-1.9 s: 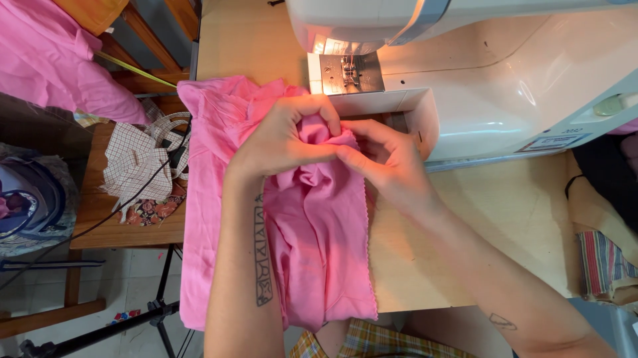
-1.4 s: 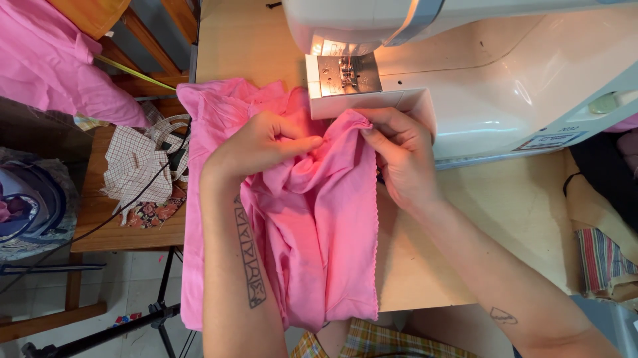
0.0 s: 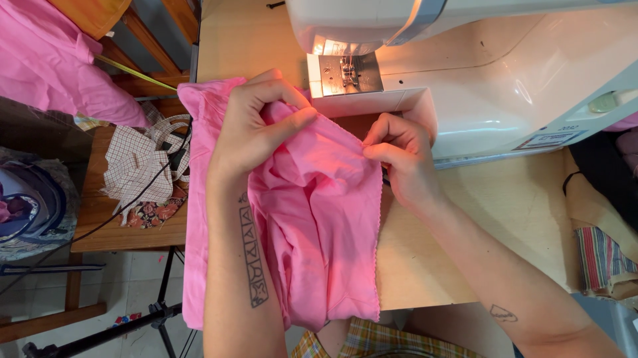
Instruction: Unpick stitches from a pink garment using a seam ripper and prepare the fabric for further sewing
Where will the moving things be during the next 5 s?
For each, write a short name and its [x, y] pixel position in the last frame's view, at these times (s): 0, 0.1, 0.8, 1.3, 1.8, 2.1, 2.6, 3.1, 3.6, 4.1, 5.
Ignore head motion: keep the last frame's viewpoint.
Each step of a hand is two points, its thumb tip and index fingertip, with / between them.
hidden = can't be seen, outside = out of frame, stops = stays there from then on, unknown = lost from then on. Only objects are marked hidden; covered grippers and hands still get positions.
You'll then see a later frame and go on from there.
black thread snips: [386, 178] [386, 178] [386, 178] [386, 178] [386, 178] [386, 178] [386, 178] [386, 178] [386, 178] [386, 178] [360, 167]
left hand: [314, 112]/[307, 117] [316, 113]/[293, 123] [317, 127]/[298, 122] [362, 148]/[366, 126] [355, 156]/[345, 144] [356, 166]/[363, 150] [354, 159]/[349, 122] [353, 171]/[336, 133] [351, 172]/[327, 131] [352, 177]/[339, 134] [310, 150]/[313, 115]
right hand: [366, 152]/[371, 152] [370, 153]/[379, 153] [378, 141]/[383, 135] [372, 147]/[377, 145] [366, 144]/[380, 140] [360, 147]/[377, 139] [352, 149]/[351, 133] [345, 146]/[352, 154] [346, 154]/[350, 156] [359, 147]/[364, 156] [367, 188]/[369, 156]

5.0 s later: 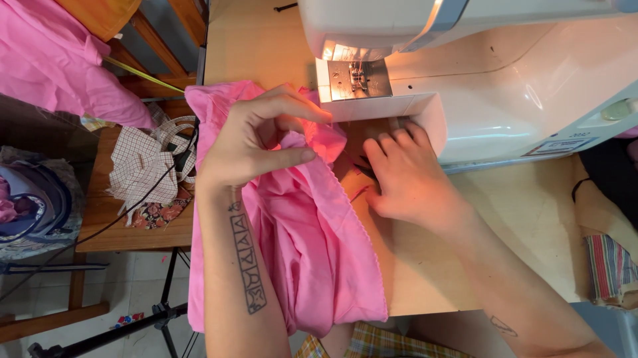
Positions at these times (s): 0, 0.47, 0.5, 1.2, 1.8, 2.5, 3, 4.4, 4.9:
black thread snips: [369, 172] [382, 142] [385, 138] [365, 144] [364, 144] [376, 165] hidden hidden hidden
left hand: [320, 155]/[324, 120] [326, 160]/[340, 107] [327, 159]/[341, 105] [360, 157]/[373, 101] [358, 159]/[374, 99] [337, 152]/[327, 122] [358, 151]/[348, 134] [348, 140]/[331, 137] [330, 113]/[342, 111]
right hand: [374, 192]/[377, 160] [386, 143]/[381, 138] [391, 137]/[383, 132] [384, 153]/[369, 148] [384, 156]/[378, 158] [371, 168]/[389, 173] [350, 166]/[348, 151] [378, 142]/[383, 144] [371, 140]/[379, 136]

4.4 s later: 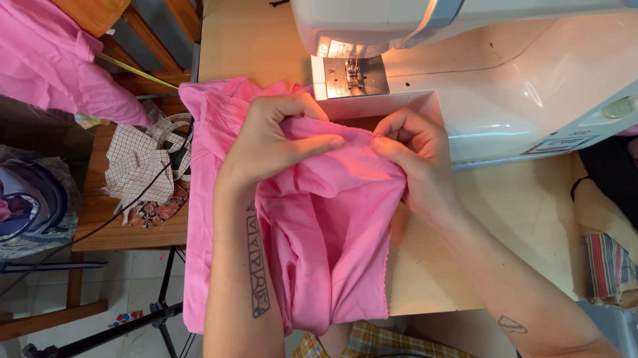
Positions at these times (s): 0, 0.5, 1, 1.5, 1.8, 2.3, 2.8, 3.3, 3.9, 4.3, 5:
left hand: [344, 139]/[326, 136] [325, 112]/[338, 110] [315, 121]/[332, 123] [349, 133]/[332, 132] [342, 132]/[334, 105] [336, 129]/[336, 130] [310, 139]/[326, 135] [323, 103]/[299, 106] [315, 97]/[293, 101] [316, 95]/[293, 95] [340, 121]/[321, 107]
right hand: [375, 141]/[380, 143] [367, 139]/[376, 135] [376, 143]/[378, 138] [358, 144]/[371, 135] [358, 141]/[359, 144] [361, 142]/[359, 150] [363, 144]/[359, 145] [350, 149]/[359, 146] [350, 154]/[351, 160] [341, 161]/[353, 147] [353, 151]/[362, 137]

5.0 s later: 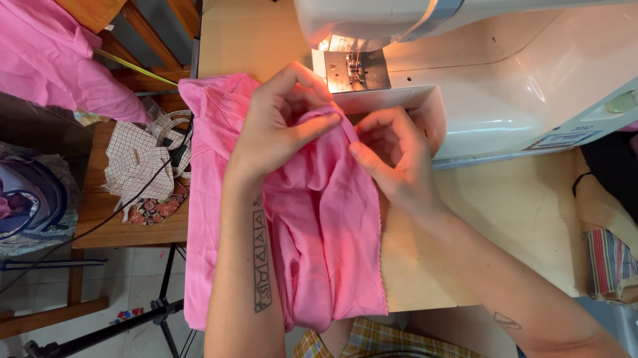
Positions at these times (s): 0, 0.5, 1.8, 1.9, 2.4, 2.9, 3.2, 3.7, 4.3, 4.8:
left hand: [342, 116]/[323, 101] [340, 128]/[340, 113] [330, 114]/[325, 109] [331, 113]/[327, 110] [320, 123]/[332, 119] [326, 130]/[345, 132] [338, 134]/[345, 137] [349, 134]/[347, 124] [345, 127]/[339, 125] [339, 131]/[342, 131]
right hand: [354, 147]/[363, 132] [374, 132]/[372, 136] [393, 117]/[391, 125] [395, 121]/[391, 126] [396, 123]/[395, 127] [377, 120]/[366, 132] [358, 139]/[355, 135] [367, 133]/[380, 131] [368, 132]/[370, 126] [373, 131]/[375, 132]

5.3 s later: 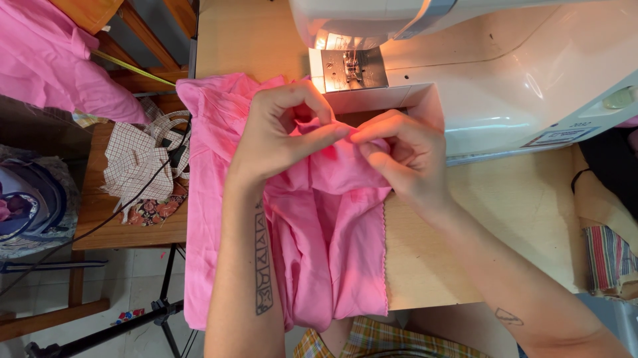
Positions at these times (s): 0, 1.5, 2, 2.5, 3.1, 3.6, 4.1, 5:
left hand: [348, 126]/[328, 128] [340, 118]/[294, 118] [355, 128]/[302, 119] [335, 114]/[294, 110] [323, 101]/[282, 100] [296, 94]/[272, 98] [285, 102]/[276, 97] [345, 129]/[336, 115]
right hand: [368, 149]/[356, 141] [382, 137]/[376, 142] [385, 136]/[382, 143] [369, 140]/[358, 137] [350, 150]/[347, 125] [378, 145]/[358, 112] [389, 136]/[389, 137] [368, 131]/[382, 123]

